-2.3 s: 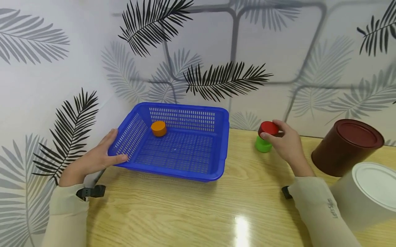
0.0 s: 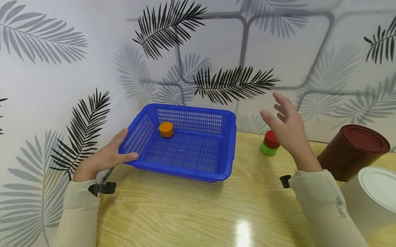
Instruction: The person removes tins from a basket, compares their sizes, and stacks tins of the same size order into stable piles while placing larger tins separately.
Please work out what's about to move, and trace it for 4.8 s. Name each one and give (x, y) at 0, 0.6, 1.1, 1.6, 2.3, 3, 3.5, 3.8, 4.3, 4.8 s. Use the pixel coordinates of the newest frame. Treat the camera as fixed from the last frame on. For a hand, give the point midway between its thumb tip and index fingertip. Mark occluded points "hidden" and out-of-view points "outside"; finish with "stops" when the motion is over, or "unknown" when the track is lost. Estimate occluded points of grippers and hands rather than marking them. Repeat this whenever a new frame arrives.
small orange round tin: (166, 130) (166, 130) (166, 130) (166, 130) (158, 136) (157, 119) (180, 105) (184, 111) (188, 114) (235, 121)
right hand: (262, 103) (200, 91) (174, 105) (170, 121) (161, 133) (160, 118) (180, 104) (184, 110) (187, 113) (230, 119)

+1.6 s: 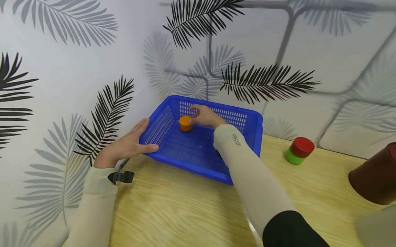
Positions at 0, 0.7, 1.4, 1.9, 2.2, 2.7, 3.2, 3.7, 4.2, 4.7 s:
small orange round tin: (186, 123) (176, 130) (179, 112) (206, 100) (211, 107) (217, 110) (268, 123) (314, 134) (311, 138) (310, 139)
right hand: (190, 116) (180, 128) (181, 111) (205, 99) (209, 106) (214, 109) (261, 120) (305, 128) (303, 132) (302, 134)

